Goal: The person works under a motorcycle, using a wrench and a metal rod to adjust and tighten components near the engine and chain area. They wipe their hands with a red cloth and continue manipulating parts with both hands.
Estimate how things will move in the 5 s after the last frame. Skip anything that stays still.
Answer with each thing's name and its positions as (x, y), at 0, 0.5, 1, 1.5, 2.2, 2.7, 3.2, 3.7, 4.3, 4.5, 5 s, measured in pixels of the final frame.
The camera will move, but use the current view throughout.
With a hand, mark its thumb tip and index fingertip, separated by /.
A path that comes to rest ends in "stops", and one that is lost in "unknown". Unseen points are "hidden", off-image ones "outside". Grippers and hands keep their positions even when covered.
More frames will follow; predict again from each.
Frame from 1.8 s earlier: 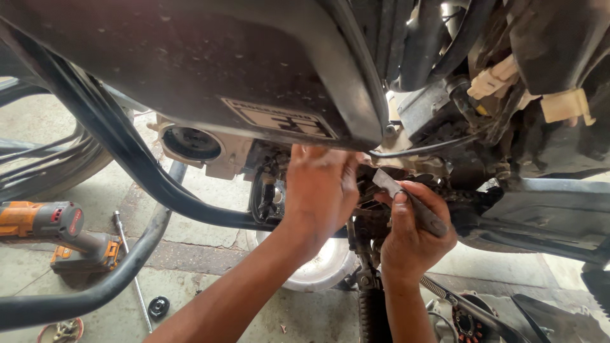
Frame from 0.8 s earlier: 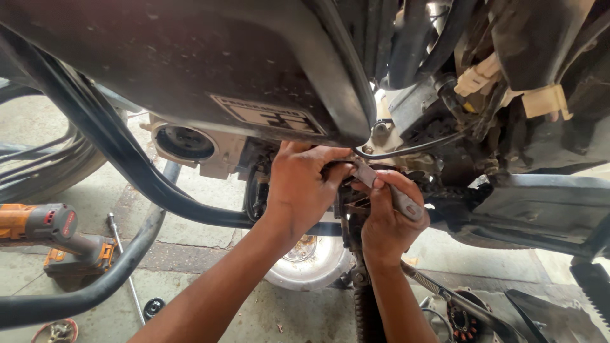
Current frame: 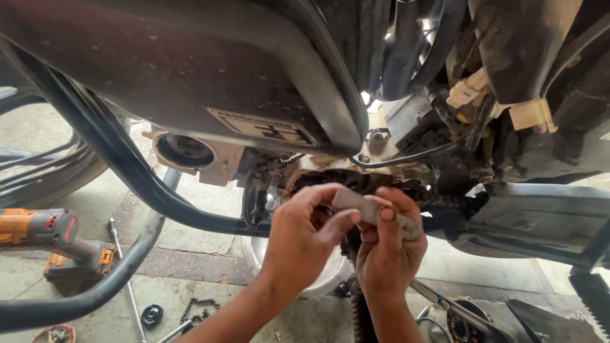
flat metal scraper blade: (375, 211) (357, 203) (360, 183) (353, 169) (360, 179) (363, 179) stops
left hand: (354, 208)/(348, 196) (338, 187)/(339, 170) (320, 179)/(339, 161) (318, 181)/(338, 161) (312, 185)/(341, 159) stops
right hand: (391, 210)/(385, 197) (358, 204)/(344, 216) (362, 183)/(349, 200) (357, 175)/(343, 197) (361, 180)/(351, 201) (365, 176)/(351, 199) (364, 173)/(348, 194) (365, 180)/(351, 200) (369, 178)/(351, 198) (367, 176)/(350, 196) (369, 171)/(347, 192)

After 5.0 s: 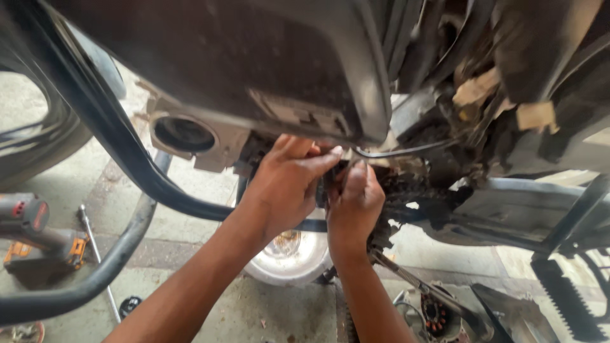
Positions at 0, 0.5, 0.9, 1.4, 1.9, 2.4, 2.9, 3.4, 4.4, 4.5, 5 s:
flat metal scraper blade: (357, 166) (358, 168) (358, 166) (358, 165) (365, 214) (377, 181) (380, 175) (384, 176) (379, 176) (376, 175) (367, 176)
left hand: (306, 177)/(338, 151) (309, 176)/(339, 153) (310, 175)/(340, 152) (308, 176)/(339, 151) (360, 169)/(338, 150) (332, 162)/(336, 150) (335, 164)/(339, 154) (330, 171)/(338, 158) (333, 180)/(345, 155) stops
right hand: (362, 163)/(340, 182) (361, 171)/(345, 190) (358, 168)/(341, 185) (360, 160)/(344, 178) (356, 225)/(353, 222) (381, 187)/(377, 197) (384, 177)/(385, 195) (383, 174)/(387, 189) (380, 177)/(383, 195) (381, 176)/(383, 194) (369, 173)/(370, 190)

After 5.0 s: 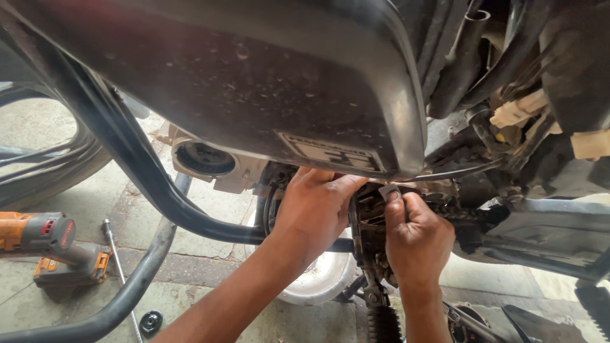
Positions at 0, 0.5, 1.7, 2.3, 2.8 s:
right hand: (392, 191)/(393, 208) (385, 182)/(386, 189) (386, 187)/(381, 206) (384, 195)/(384, 220) (383, 190)/(384, 215)

